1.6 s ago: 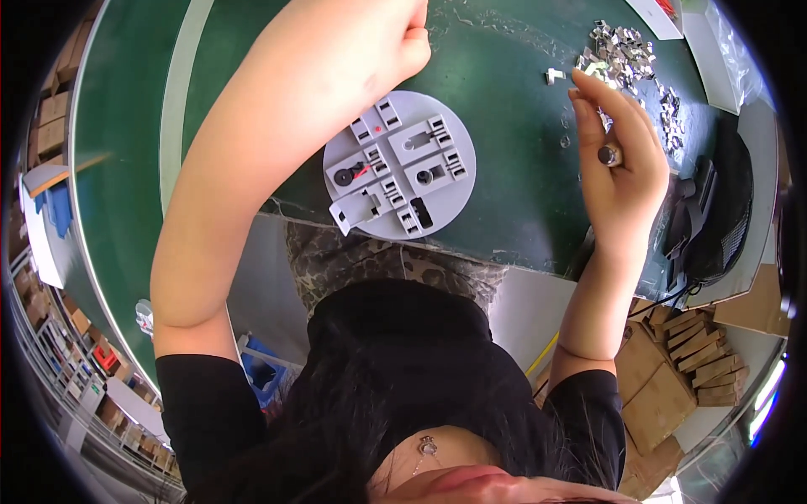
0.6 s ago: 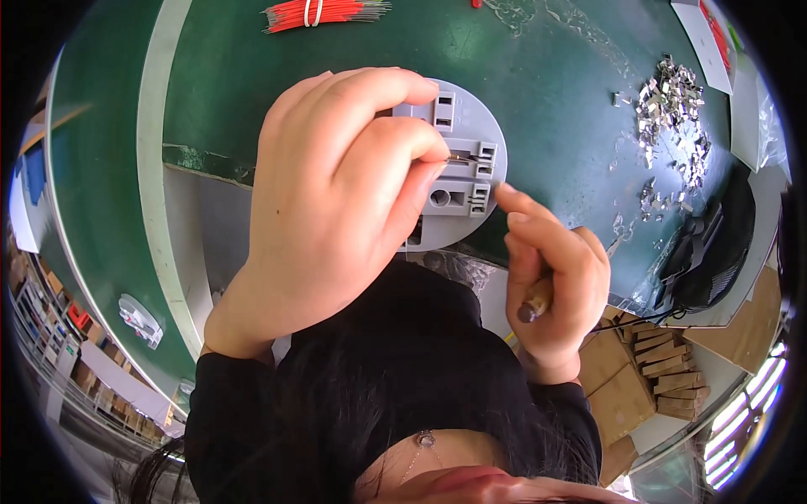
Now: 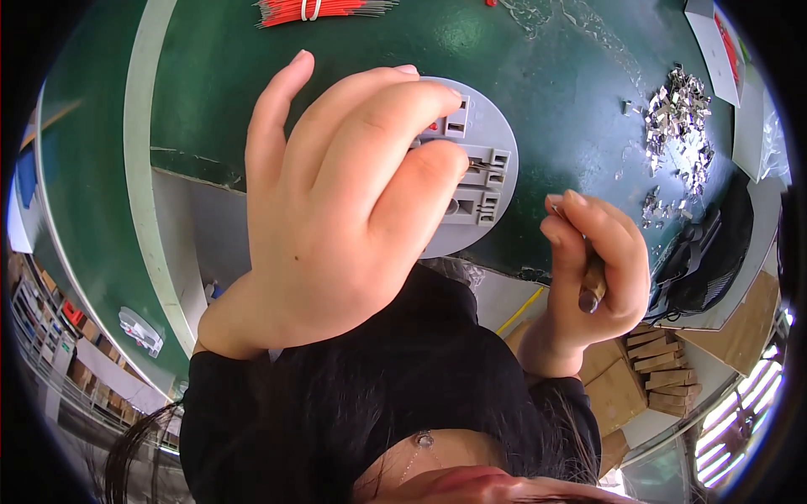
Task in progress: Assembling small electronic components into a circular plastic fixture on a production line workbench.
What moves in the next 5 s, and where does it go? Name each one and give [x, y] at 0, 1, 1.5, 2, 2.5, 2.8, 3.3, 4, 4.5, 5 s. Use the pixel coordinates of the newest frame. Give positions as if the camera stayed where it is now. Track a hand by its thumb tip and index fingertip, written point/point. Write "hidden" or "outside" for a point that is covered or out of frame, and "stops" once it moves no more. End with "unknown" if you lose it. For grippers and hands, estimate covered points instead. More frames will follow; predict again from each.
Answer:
round gray plastic fixture: [435, 166] [445, 170] [446, 173] [450, 175] [450, 176] [452, 178] [450, 179] [443, 173] [427, 170] [426, 172]
small brown-handled screwdriver: [593, 285] [592, 252] [575, 256] [576, 261] [566, 258] [579, 264] [565, 261] [500, 234] [644, 138] [569, 216]
small red component with wire leads: [474, 164] [482, 162] [488, 163] hidden hidden hidden hidden hidden [465, 161] [457, 164]
small metal contact clip: [556, 208] [537, 184] [527, 173] [530, 197] [530, 185] [539, 197] [531, 186] [490, 165] [491, 166] [485, 171]
left hand: [422, 163]/[438, 156] [429, 162]/[452, 158] [418, 163]/[430, 167] [406, 159]/[418, 169] [403, 154]/[418, 160] [405, 150]/[420, 155] [398, 156]/[415, 160] [400, 166]/[421, 166] [410, 152]/[421, 156] [399, 160]/[416, 162]
right hand: [534, 215]/[563, 189] [562, 177]/[576, 165] [519, 185]/[538, 173] [536, 207]/[544, 183] [549, 199]/[550, 184] [553, 205]/[556, 190] [559, 221]/[547, 184] [523, 214]/[509, 173] [628, 130]/[631, 99] [567, 182]/[558, 158]

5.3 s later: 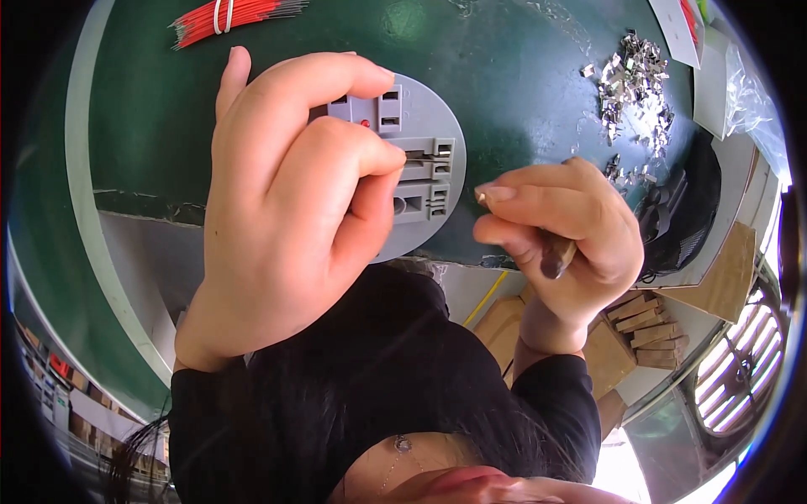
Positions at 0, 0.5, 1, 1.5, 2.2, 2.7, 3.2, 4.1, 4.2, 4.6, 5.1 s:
round gray plastic fixture: [381, 166] [379, 168] [372, 170] [362, 175] [352, 190] [365, 193] [369, 176] [105, 357] stops
round gray plastic fixture: hidden hidden hidden hidden hidden hidden [39, 175] [39, 175] [39, 175] [261, 135] [369, 155]
small brown-handled screwdriver: [559, 253] [532, 217] [523, 205] [461, 224] [460, 247] [495, 229] [487, 211] [610, 150] [592, 165] [570, 197] [562, 213]
small red component with wire leads: [412, 156] [419, 156] [422, 157] [420, 150] [417, 139] [423, 170] [429, 168] hidden hidden hidden hidden
small metal contact clip: [482, 197] [464, 166] [470, 168] [446, 157] [436, 133] [441, 172] [444, 171] hidden hidden hidden hidden
left hand: [355, 160]/[368, 162] [362, 160]/[374, 162] [365, 164]/[381, 164] [355, 156]/[374, 157] [366, 164]/[379, 166] [365, 171]/[371, 158] [364, 255]/[388, 191] [64, 270]/[37, 273] unknown
right hand: [486, 196]/[498, 190] [463, 178]/[481, 161] [456, 183]/[488, 177] [486, 181]/[475, 159] [484, 209]/[456, 149] [672, 419]/[586, 372] [654, 478]/[591, 354] [598, 131]/[604, 112] [586, 141]/[592, 119] [553, 162]/[557, 138] [536, 169]/[538, 153]

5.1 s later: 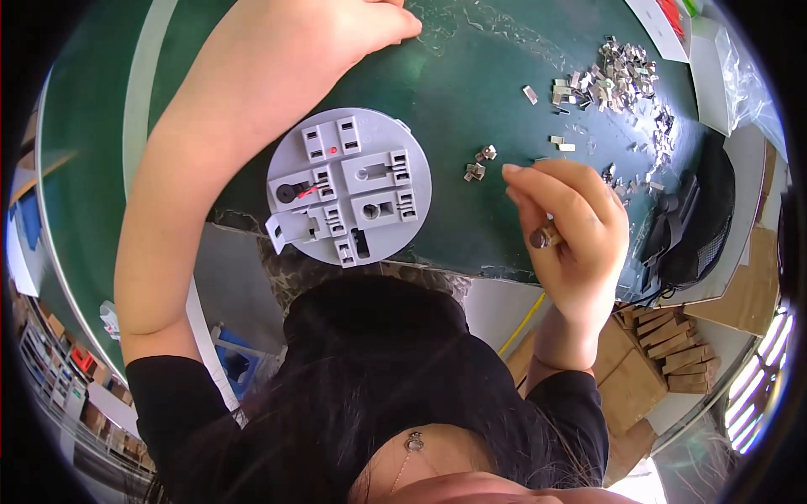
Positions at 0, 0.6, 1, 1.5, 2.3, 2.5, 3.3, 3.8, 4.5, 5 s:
round gray plastic fixture: [349, 186] [349, 186] [345, 186] [357, 181] [358, 165] [364, 186] [393, 214] [401, 210] stops
small brown-handled screwdriver: [546, 236] [509, 205] [486, 234] [491, 284] [469, 283] [514, 277] [514, 279] [517, 263] [511, 267] [498, 273]
small red component with wire leads: hidden [322, 129] [351, 177] [380, 165] [381, 158] [390, 186] [420, 209] [424, 206] hidden hidden
small metal contact clip: hidden [460, 187] [447, 200] [443, 223] [417, 216] [449, 216] [463, 211] [471, 209] [462, 213] [453, 212]
left hand: [414, 36]/[418, 23] [277, 139]/[284, 94] [319, 188]/[322, 175] [339, 172]/[346, 159] [342, 171]/[349, 156] [347, 195]/[353, 187] [383, 214]/[384, 214] [376, 212]/[383, 208] [376, 222]/[383, 212] [376, 222]/[383, 212]
right hand: [520, 194]/[514, 176] [496, 189]/[488, 169] [482, 207]/[475, 196] [459, 224]/[450, 225] [441, 224]/[428, 218] [462, 223]/[459, 199] [472, 215]/[472, 203] [475, 216]/[484, 200] [482, 231]/[471, 197] [477, 235]/[460, 201]

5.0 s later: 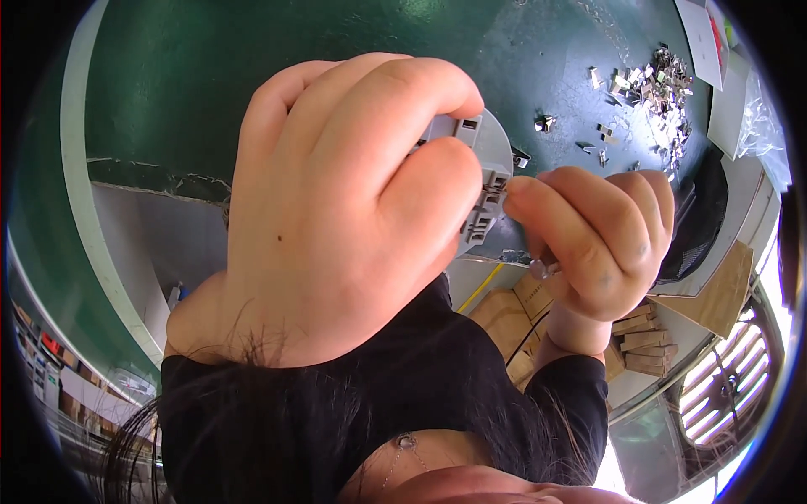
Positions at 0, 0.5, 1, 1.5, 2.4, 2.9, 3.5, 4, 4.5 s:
round gray plastic fixture: [439, 183] [435, 184] [437, 185] [404, 179] [424, 169] [423, 173] [406, 175] [461, 150] [589, 99]
small brown-handled screwdriver: [546, 265] [534, 270] [520, 264] [551, 228] [575, 254] [608, 295] [671, 197] [731, 233] [712, 93]
small red component with wire leads: hidden hidden hidden [443, 165] [459, 164] [467, 163] [455, 162] [506, 142] [619, 100]
small metal contact clip: [502, 188] [494, 187] [487, 183] [469, 170] [485, 168] [489, 168] hidden hidden hidden
small metal contact clip: [520, 157] [520, 157] [520, 157] [522, 166] [527, 184] [524, 207] hidden hidden hidden
left hand: [405, 189]/[430, 182] [404, 179]/[431, 179] [406, 181]/[431, 180] [374, 162]/[396, 161] [393, 165]/[417, 165] [405, 162]/[420, 157] [384, 157]/[406, 146] [428, 129]/[459, 125] [557, 82]/[598, 78]
right hand: [518, 215]/[519, 179] [516, 216]/[518, 188] [511, 207]/[503, 179] [513, 172]/[526, 139] [508, 196]/[543, 191] [526, 237]/[560, 239] [725, 381]/[744, 302] unknown

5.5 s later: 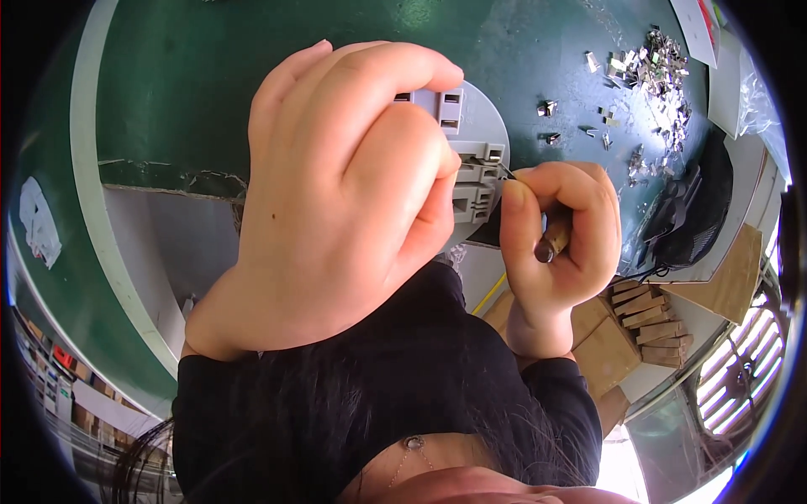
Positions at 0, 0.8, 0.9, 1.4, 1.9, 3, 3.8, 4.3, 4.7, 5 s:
round gray plastic fixture: [431, 166] [416, 189] [385, 211] [354, 219] [337, 231] [344, 218] [138, 337] stops
round gray plastic fixture: [39, 222] [39, 222] [39, 222] [39, 222] [39, 222] [39, 222] [39, 222] [100, 315] [284, 208] [324, 210]
small brown-handled screwdriver: [554, 237] [463, 273] [435, 286] [445, 273] [442, 365] [339, 259] [485, 317] [461, 231] [464, 242] [458, 249]
small red component with wire leads: [465, 160] [407, 196] [399, 201] [370, 220] [355, 230] [355, 232] hidden hidden hidden hidden
small metal contact clip: [507, 173] [425, 210] [412, 215] [395, 212] [368, 233] [366, 235] hidden hidden hidden hidden
small metal contact clip: hidden hidden hidden hidden hidden hidden [393, 195] [412, 194] hidden hidden
left hand: [407, 159]/[422, 161] [389, 188]/[399, 190] [359, 212]/[360, 216] [342, 215]/[336, 228] [319, 221]/[315, 232] [313, 290]/[322, 246] [81, 303]/[65, 305] [107, 312]/[74, 313] [295, 268]/[269, 159] [399, 66]/outside
right hand: [492, 183]/[522, 179] [493, 222]/[481, 209] [435, 238]/[422, 222] [416, 229]/[407, 221] [384, 339]/[394, 294] [518, 503]/[424, 380] [449, 275]/[468, 270] [434, 190]/[432, 182] [443, 205]/[445, 200] [449, 209]/[447, 208]

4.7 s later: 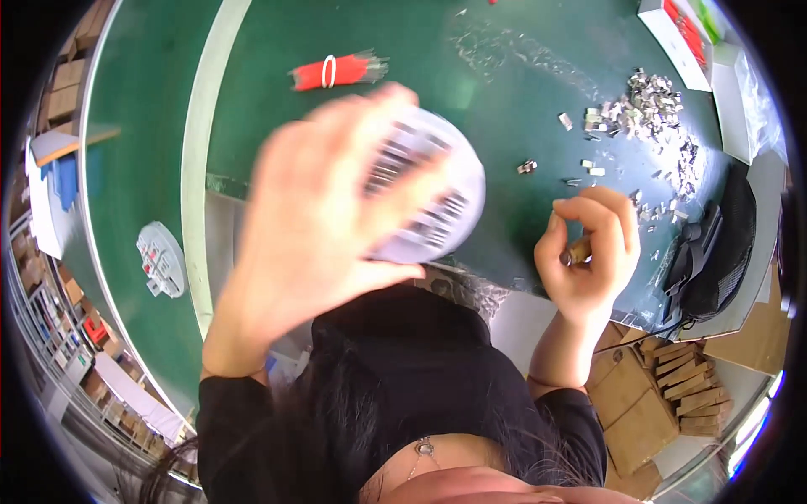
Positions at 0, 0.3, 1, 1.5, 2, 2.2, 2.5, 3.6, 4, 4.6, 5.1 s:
round gray plastic fixture: [410, 184] [446, 200] [446, 200] [446, 200] [424, 195] [428, 197] [425, 194] [434, 199] [432, 202] [419, 199] [435, 200]
small brown-handled screwdriver: [576, 252] [572, 259] [586, 258] [517, 295] [519, 282] [531, 295] [532, 282] [529, 253] [517, 260] [573, 275] [537, 288]
small metal contact clip: hidden hidden hidden hidden hidden [494, 241] [490, 227] [470, 196] [457, 196] [462, 197] [470, 192]
left hand: [394, 273]/[403, 128] [521, 66]/outside [511, 87]/[534, 73] [450, 156]/[484, 154] [404, 191]/[411, 183] [409, 185]/[419, 178] [410, 194]/[419, 191] [413, 193]/[416, 192] [411, 196]/[416, 193] [396, 186]/[403, 188] [410, 191]/[420, 190]
right hand: [554, 216]/[561, 204] [560, 219]/[565, 210] [569, 214]/[575, 210] [513, 249]/[508, 241] [499, 242]/[498, 235] [505, 244]/[511, 239] [496, 237]/[513, 228] [515, 214]/[501, 192] [508, 217]/[489, 193] [553, 224]/[531, 191] [500, 221]/[505, 206]

